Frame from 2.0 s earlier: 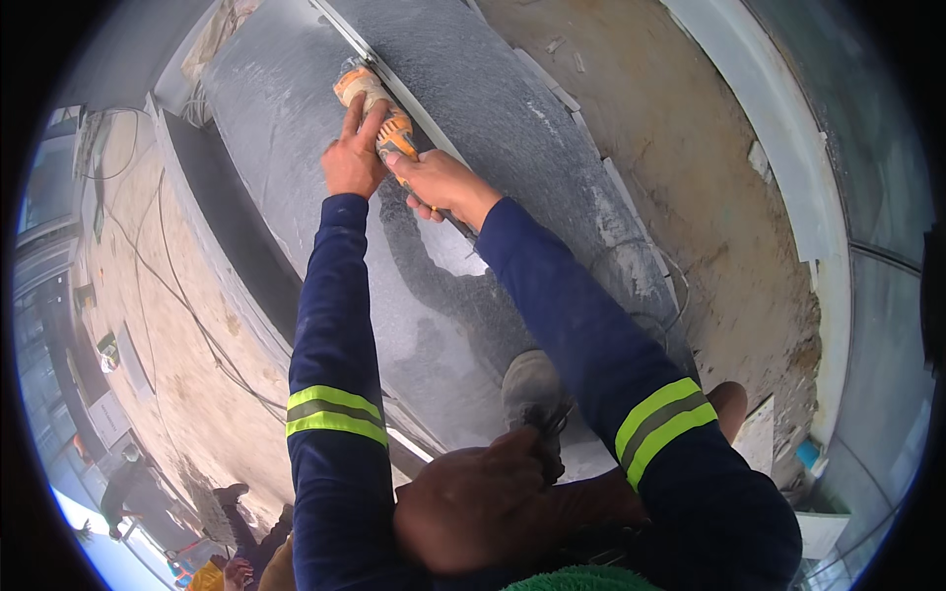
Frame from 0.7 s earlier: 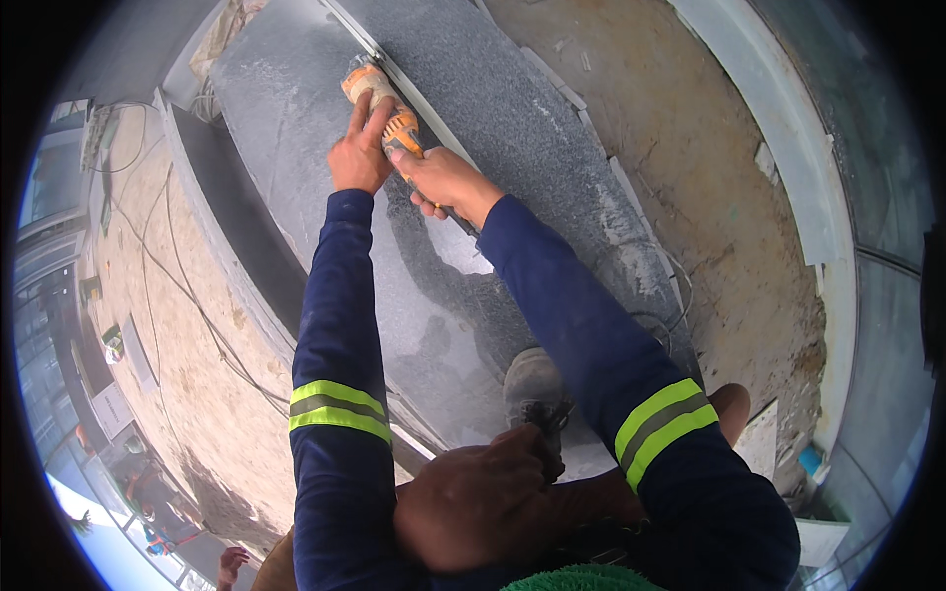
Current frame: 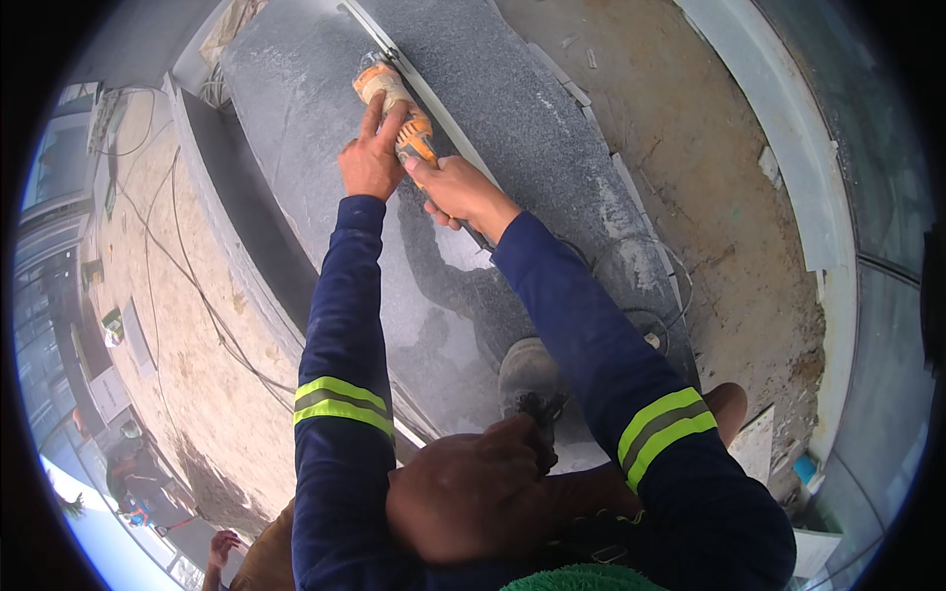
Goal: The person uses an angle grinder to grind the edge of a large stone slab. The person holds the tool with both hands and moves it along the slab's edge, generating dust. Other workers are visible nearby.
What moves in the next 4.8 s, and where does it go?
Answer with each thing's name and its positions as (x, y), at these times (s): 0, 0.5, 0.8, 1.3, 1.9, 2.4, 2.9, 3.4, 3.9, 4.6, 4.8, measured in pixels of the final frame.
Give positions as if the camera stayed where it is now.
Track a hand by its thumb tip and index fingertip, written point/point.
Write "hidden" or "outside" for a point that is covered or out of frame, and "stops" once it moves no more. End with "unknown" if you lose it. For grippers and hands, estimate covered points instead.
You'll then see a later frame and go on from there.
left hand: (407, 147)/(405, 105) (406, 143)/(406, 101) (404, 136)/(402, 96) (410, 151)/(409, 109) (409, 148)/(409, 108) (421, 144)/(417, 106) (420, 151)/(421, 115) (413, 146)/(409, 108) (433, 153)/(430, 117) (412, 145)/(416, 107) (415, 153)/(418, 115)
right hand: (408, 159)/(420, 191) (409, 153)/(422, 189) (405, 146)/(416, 179) (411, 164)/(427, 198) (414, 161)/(428, 195) (417, 152)/(432, 185) (418, 166)/(433, 200) (409, 154)/(425, 188) (428, 165)/(444, 199) (411, 154)/(426, 188) (416, 165)/(433, 200)

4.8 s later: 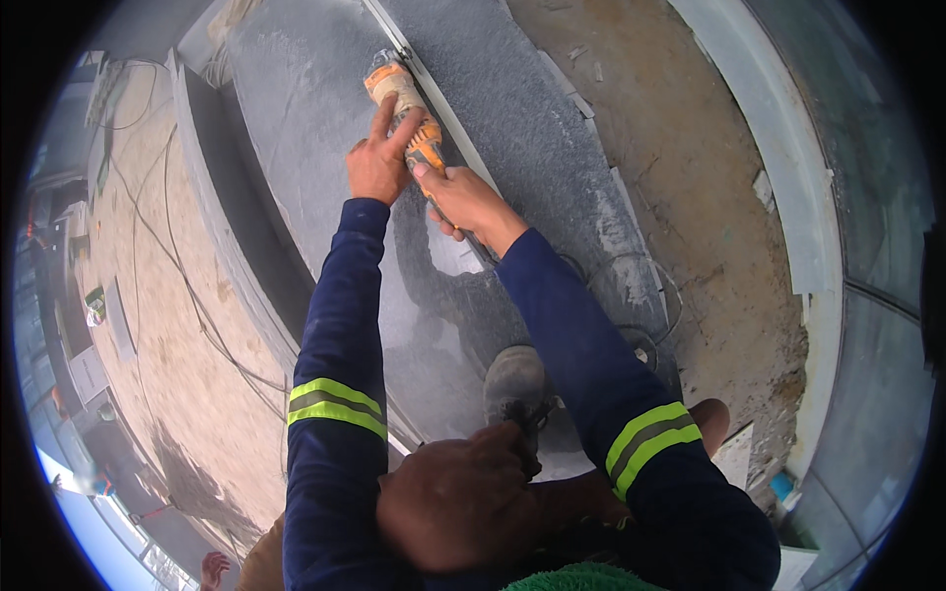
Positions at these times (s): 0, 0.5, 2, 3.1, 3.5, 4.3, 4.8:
orange angle grinder: (417, 130) (419, 137) (417, 124) (424, 145) (416, 127) (426, 148) (421, 132)
left hand: (414, 151)/(421, 112) (416, 156)/(425, 119) (413, 145)/(422, 108) (421, 165)/(430, 128) (409, 146)/(420, 109) (422, 168)/(432, 131) (414, 155)/(424, 117)
right hand: (416, 163)/(429, 200) (424, 174)/(435, 215) (418, 158)/(428, 195) (427, 186)/(439, 223) (415, 159)/(425, 193) (432, 188)/(441, 229) (423, 167)/(432, 204)

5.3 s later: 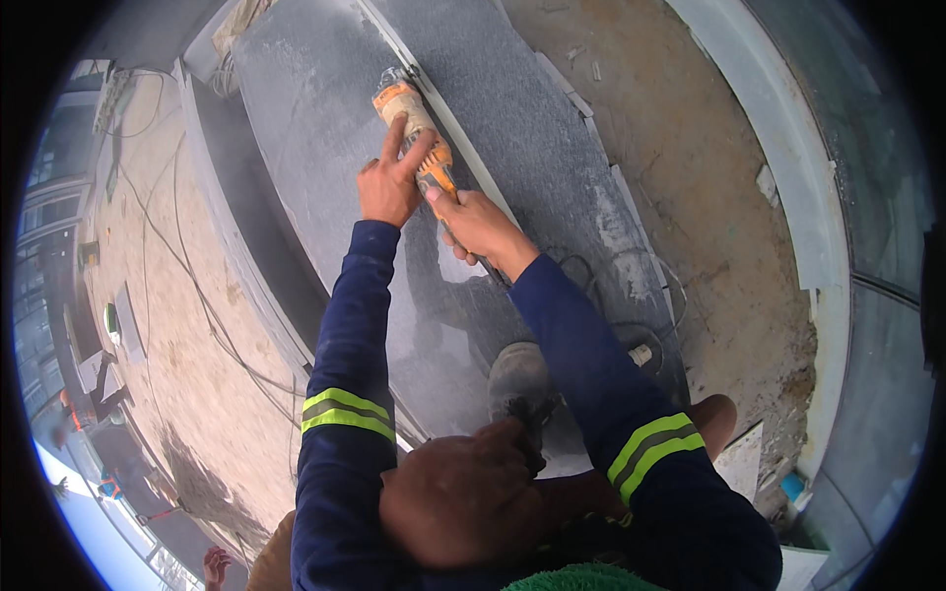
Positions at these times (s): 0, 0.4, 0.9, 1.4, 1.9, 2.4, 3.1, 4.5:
orange angle grinder: (427, 148) (432, 159) (420, 132) (428, 150) (420, 133) (431, 156) (428, 152) (437, 166)
left hand: (423, 169)/(431, 134) (429, 178)/(437, 144) (416, 149)/(425, 113) (426, 173)/(433, 134) (419, 154)/(427, 115) (426, 176)/(435, 140) (424, 171)/(433, 136) (432, 184)/(441, 152)
right hand: (428, 188)/(442, 223) (435, 203)/(448, 237) (418, 162)/(429, 197) (429, 192)/(445, 224) (421, 163)/(433, 198) (432, 198)/(446, 231) (433, 190)/(444, 227) (440, 210)/(451, 245)

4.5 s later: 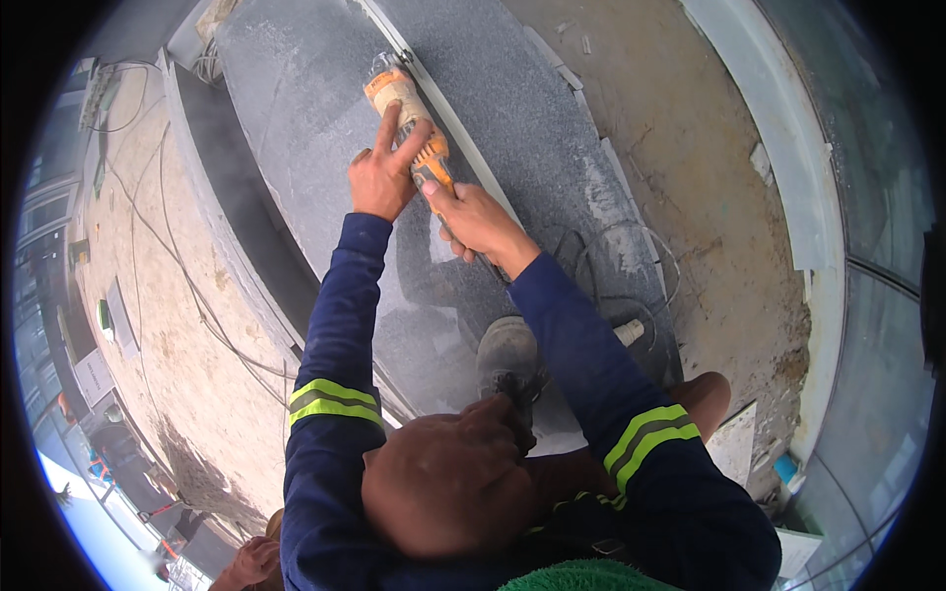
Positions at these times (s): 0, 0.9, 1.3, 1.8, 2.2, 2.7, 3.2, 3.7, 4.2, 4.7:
orange angle grinder: (423, 139) (421, 137) (426, 138) (425, 138) (413, 113) (425, 140) (427, 140) (414, 118) (427, 145) (425, 139)
left hand: (418, 158)/(427, 125) (416, 154)/(425, 122) (421, 157)/(432, 127) (421, 156)/(430, 125) (411, 139)/(418, 100) (426, 163)/(434, 128) (426, 162)/(433, 126) (413, 143)/(423, 107) (425, 166)/(435, 134) (424, 159)/(433, 126)
right hand: (426, 182)/(438, 218) (426, 173)/(438, 211) (433, 180)/(445, 217) (431, 179)/(442, 216) (417, 148)/(427, 184) (433, 182)/(443, 218) (432, 182)/(445, 218) (421, 156)/(433, 194) (436, 190)/(449, 227) (432, 180)/(444, 217)

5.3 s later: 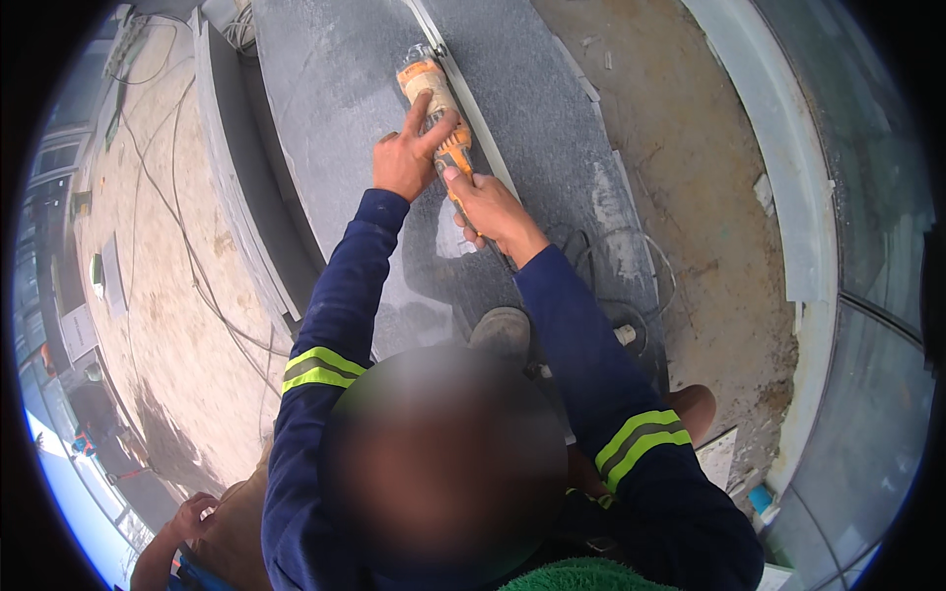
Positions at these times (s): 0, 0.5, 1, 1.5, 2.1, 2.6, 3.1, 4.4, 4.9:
orange angle grinder: (445, 127) (448, 129) (446, 118) (447, 123) (445, 116) (449, 126) (447, 124) (445, 117) (452, 146)
left hand: (438, 145)/(453, 117) (442, 147)/(456, 117) (438, 139)/(453, 106) (439, 141)/(455, 113) (440, 138)/(452, 104) (443, 148)/(455, 113) (442, 146)/(455, 111) (440, 139)/(453, 106) (446, 164)/(461, 135)
right hand: (449, 165)/(455, 205) (450, 166)/(456, 204) (444, 154)/(451, 193) (447, 161)/(452, 198) (445, 150)/(450, 188) (450, 163)/(455, 201) (448, 162)/(454, 199) (447, 151)/(453, 188) (449, 222)/(478, 215)

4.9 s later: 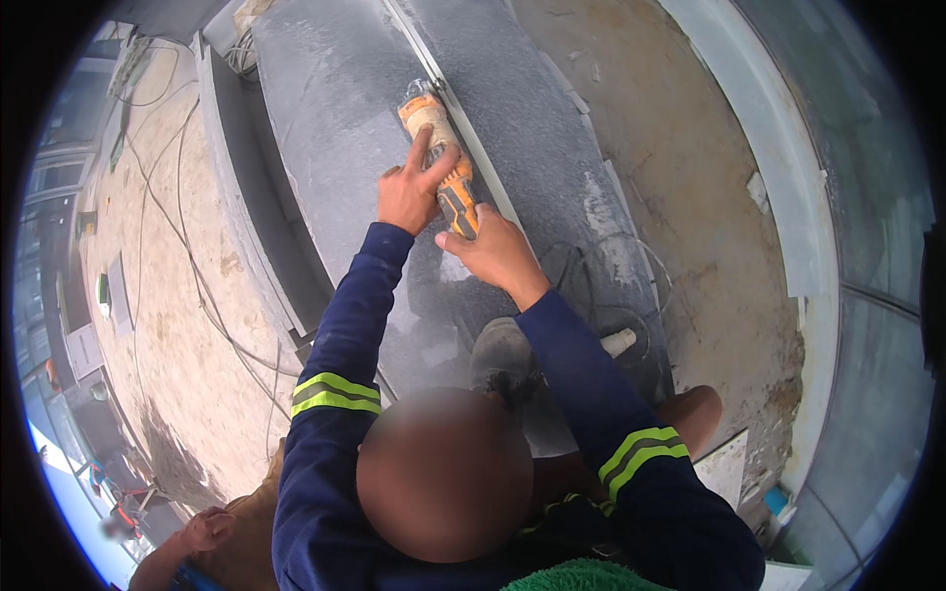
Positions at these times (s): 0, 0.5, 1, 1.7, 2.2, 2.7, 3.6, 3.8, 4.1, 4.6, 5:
orange angle grinder: (446, 163) (442, 145) (449, 155) (442, 145) (450, 169) (444, 143) (450, 163) (446, 149) (449, 152) (454, 170) (456, 172)
left hand: (442, 181)/(455, 151) (439, 162)/(449, 129) (446, 177)/(456, 145) (441, 164)/(452, 132) (449, 186)/(460, 156) (440, 167)/(452, 130) (447, 185)/(460, 156) (442, 170)/(455, 139) (446, 174)/(456, 139) (450, 187)/(461, 160) (450, 189)/(462, 160)
right hand: (446, 235)/(474, 228) (450, 220)/(464, 205) (458, 235)/(475, 224) (454, 223)/(466, 213) (463, 252)/(478, 237) (453, 223)/(465, 215) (464, 247)/(473, 237) (458, 229)/(468, 221) (461, 233)/(471, 225) (469, 253)/(479, 244) (469, 256)/(478, 245)

